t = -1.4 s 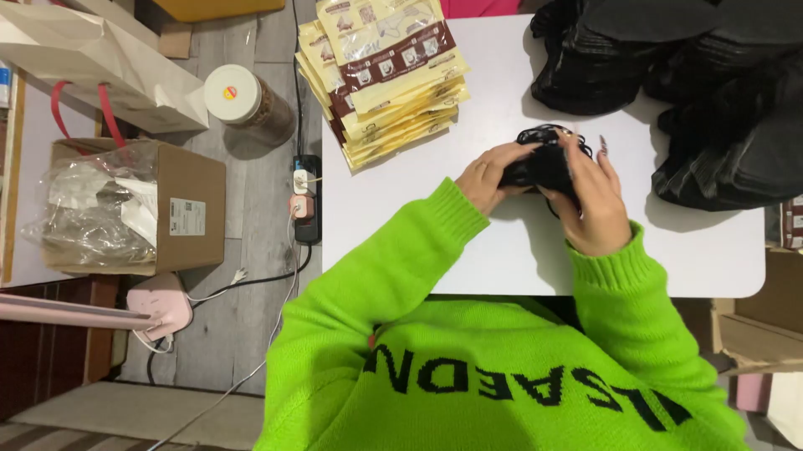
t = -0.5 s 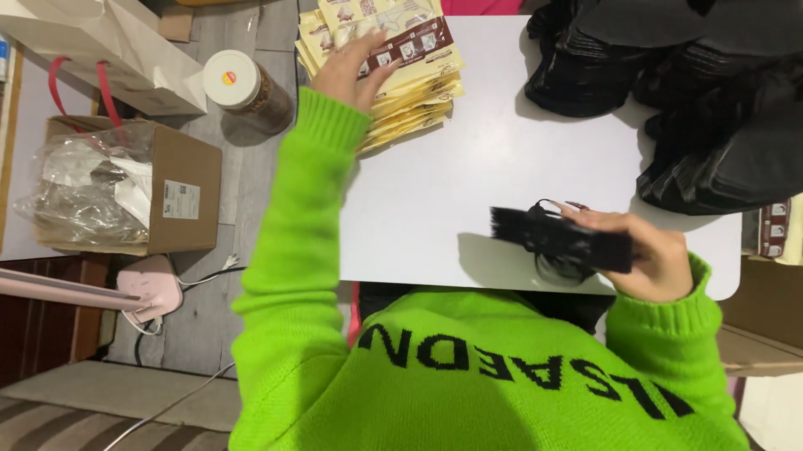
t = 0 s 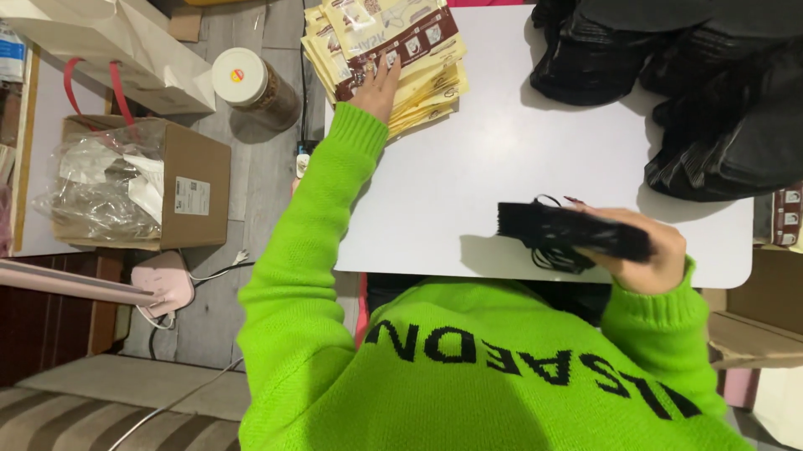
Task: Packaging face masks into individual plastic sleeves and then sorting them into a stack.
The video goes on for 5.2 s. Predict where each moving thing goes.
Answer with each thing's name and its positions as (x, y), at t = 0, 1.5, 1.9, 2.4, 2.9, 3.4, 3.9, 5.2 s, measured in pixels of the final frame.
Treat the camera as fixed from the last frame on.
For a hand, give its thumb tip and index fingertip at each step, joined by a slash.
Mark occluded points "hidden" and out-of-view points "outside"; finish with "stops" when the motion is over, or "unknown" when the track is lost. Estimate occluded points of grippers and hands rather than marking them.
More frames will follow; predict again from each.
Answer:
small bundle of black masks: (571, 233) (557, 222) (566, 203) (591, 204) (574, 222) (553, 233) (539, 218) (531, 209)
yellow and brown plastic mask sleeve: (391, 28) (530, 101) (535, 98) (552, 110) (524, 116) (521, 145) (535, 175) (523, 148)
left hand: (363, 113)/(398, 58) (499, 158)/(516, 137) (497, 181)/(513, 155) (547, 201)/(561, 182) (526, 204)/(500, 151) (534, 220)/(537, 204) (525, 230)/(535, 210) (542, 229)/(552, 199)
right hand: (582, 248)/(591, 215) (577, 245)/(574, 185) (575, 204)/(598, 173) (604, 186)/(608, 176) (582, 202)/(608, 188) (560, 216)/(571, 188) (565, 228)/(579, 211) (563, 224)/(571, 212)

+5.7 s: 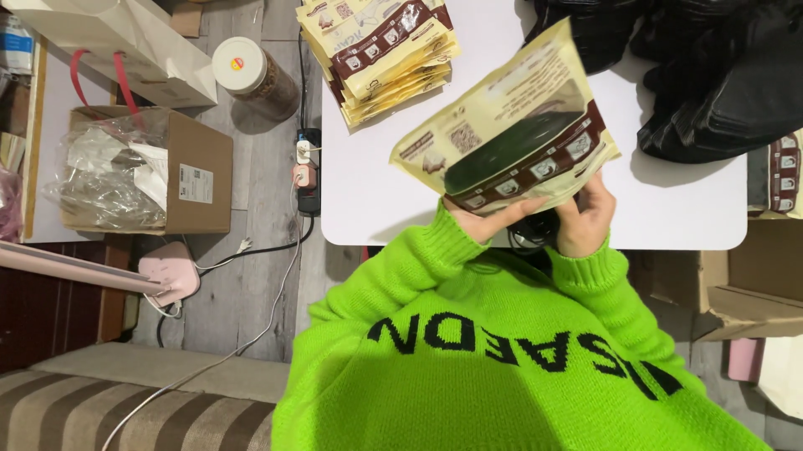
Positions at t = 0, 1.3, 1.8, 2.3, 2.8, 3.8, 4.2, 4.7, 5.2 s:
small bundle of black masks: (517, 157) (520, 212) (524, 203) (562, 158) (549, 211) (509, 238) (507, 239) (508, 245) (510, 250)
yellow and brown plastic mask sleeve: (512, 135) (548, 225) (549, 177) (549, 170) (548, 185) (520, 219) (518, 221) (514, 228) (516, 234)
left hand: (530, 197)/(539, 169) (521, 238)/(527, 192) (497, 216)/(521, 217) (563, 219)/(570, 206) (560, 186)/(564, 168) (515, 193)/(519, 162) (507, 191)/(493, 116) (489, 202)/(490, 186) (487, 205)/(487, 198)
right hand: (549, 186)/(557, 159) (538, 240)/(550, 174) (669, 225)/(687, 137) (616, 175)/(568, 129) (634, 181)/(585, 129) (571, 187)/(572, 189) (572, 196)/(574, 193) (574, 202)/(578, 194) (562, 207)/(564, 203)

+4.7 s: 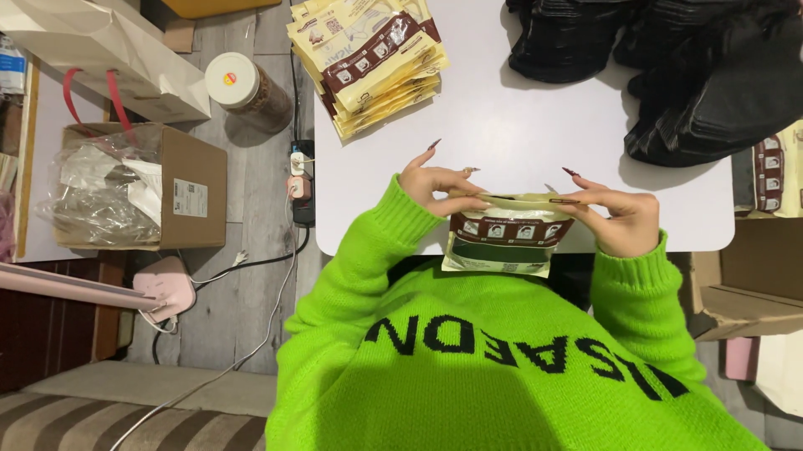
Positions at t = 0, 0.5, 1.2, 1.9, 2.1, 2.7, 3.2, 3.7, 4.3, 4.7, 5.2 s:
small bundle of black masks: (502, 249) (504, 255) (499, 260) (505, 264) (503, 263) hidden hidden hidden (518, 215) (507, 222) (517, 231)
yellow and brown plastic mask sleeve: (507, 233) (509, 238) (509, 246) (512, 249) (512, 248) (515, 250) (542, 211) (539, 211) (527, 197) (520, 197) (527, 217)
left hand: (482, 208)/(482, 192) (480, 211)/(479, 204) (485, 232)/(502, 216) (491, 231)/(505, 222) (499, 235)/(507, 215) (500, 232)/(513, 223) (520, 215)/(525, 199) (551, 222)/(544, 200) (516, 190)/(490, 178) (507, 165)/(508, 147) (505, 192)/(509, 165)
right hand: (565, 206)/(568, 199) (553, 211)/(554, 207) (547, 226)/(542, 219) (547, 226)/(540, 220) (546, 227)/(540, 221) (539, 227)/(537, 224) (556, 209)/(566, 193) (564, 197)/(561, 190) (551, 196)/(563, 169) (578, 173)/(587, 167) (578, 197)/(584, 185)

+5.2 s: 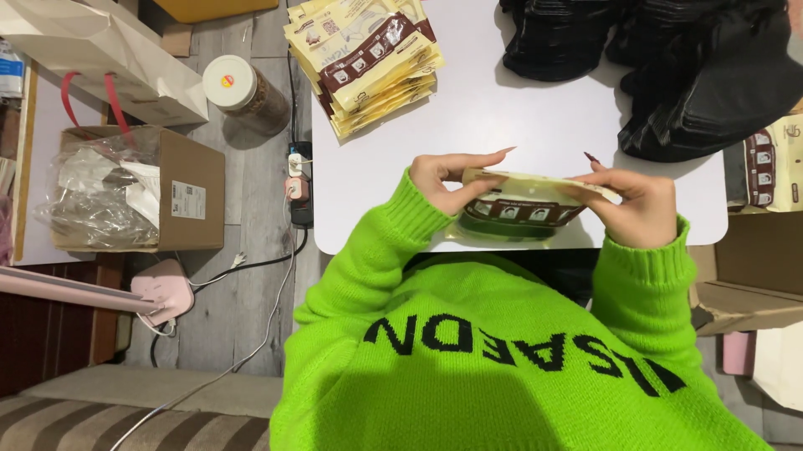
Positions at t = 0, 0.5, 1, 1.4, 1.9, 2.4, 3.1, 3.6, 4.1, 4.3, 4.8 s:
small bundle of black masks: (511, 222) (507, 246) (504, 255) (504, 259) (504, 258) (501, 257) hidden hidden hidden hidden outside
yellow and brown plastic mask sleeve: (521, 208) (519, 231) (513, 238) (510, 243) (511, 243) (508, 243) (516, 247) (537, 248) (582, 258) (602, 265) outside
left hand: (498, 183)/(502, 156) (475, 205)/(488, 199) (474, 214)/(496, 209) (495, 228)/(505, 211) (480, 227)/(500, 213) (467, 229)/(498, 215) (500, 232)/(524, 217) (489, 228)/(513, 220) (506, 242)/(545, 233) (544, 234)/(573, 220) (568, 176)/(584, 154)
right hand: (571, 188)/(576, 176) (569, 212)/(569, 195) (563, 214)/(558, 205) (545, 220)/(538, 214) (540, 218)/(535, 217) (538, 218)/(535, 217) (537, 227)/(529, 224) (582, 243)/(582, 226) (662, 264)/(657, 244) (636, 289)/(645, 244) outside

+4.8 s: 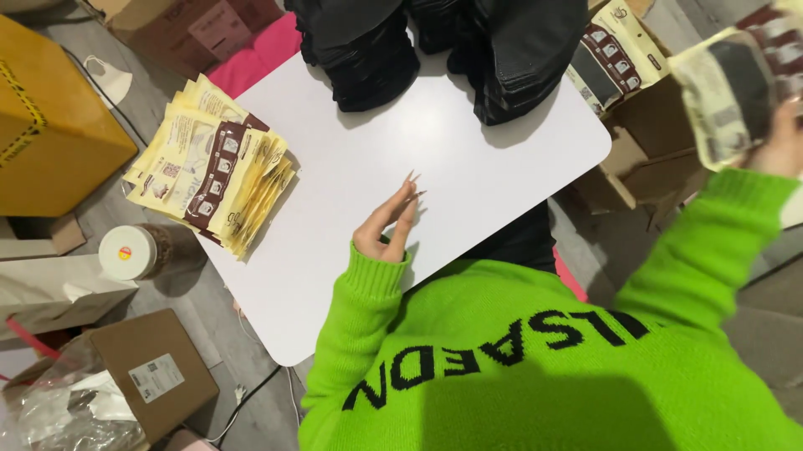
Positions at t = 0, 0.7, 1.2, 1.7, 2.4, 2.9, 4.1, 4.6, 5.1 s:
yellow and brown plastic mask sleeve: (750, 78) (623, 132) hidden hidden hidden (616, 157) stops
tall stack of black masks: (524, 53) (524, 53) (524, 53) (524, 53) (487, 72) (479, 79) (431, 99) stops
black face mask: hidden hidden hidden hidden hidden hidden (433, 93) (425, 91) (451, 69)
left hand: (409, 210)/(408, 186) (401, 212)/(400, 194) (407, 222)/(405, 202) (414, 212)/(417, 207) (406, 206)/(415, 207) (408, 204)/(416, 204) (378, 197)/(354, 164) (354, 188)/(372, 177) (354, 188)/(367, 174)
right hand: (790, 95)/(798, 83) (602, 159)/(634, 149) (604, 148)/(610, 137) outside (598, 13)/(540, 16) (575, 58)/(538, 37) (473, 132)/(486, 96) (434, 129)/(436, 109) (481, 112)/(467, 108)

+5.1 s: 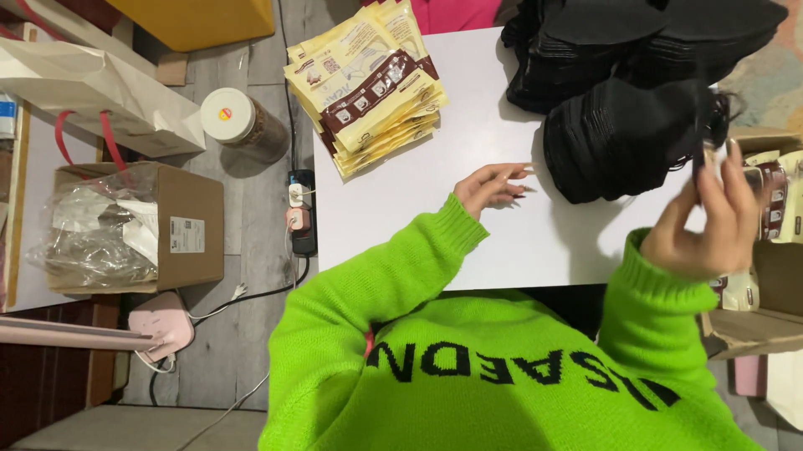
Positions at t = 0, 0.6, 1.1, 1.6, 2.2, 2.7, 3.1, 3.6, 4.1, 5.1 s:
black face mask: (705, 119) (509, 161) (503, 182) (494, 187) (507, 179) (494, 186) hidden hidden hidden hidden
black face mask: (646, 129) (646, 129) (646, 129) (649, 126) (626, 127) (505, 164) (507, 168) (507, 170) (506, 178) (499, 173)
left hand: (506, 172)/(520, 167) (478, 167)/(486, 163) (488, 173)/(486, 170) (486, 176)/(481, 175) (484, 166)/(486, 172) (469, 152)/(485, 157) (471, 160)/(488, 159) (472, 164)/(488, 159) (480, 167)/(490, 166) (470, 153)/(483, 153)
right hand: (691, 173)/(695, 161) (505, 218)/(500, 206) (622, 164)/(645, 141) (627, 162)/(646, 149) (584, 188)/(582, 190) (493, 212)/(482, 205) (489, 221)/(479, 206) (490, 230)/(475, 207) (539, 227)/(537, 201) (643, 162)/(658, 160)

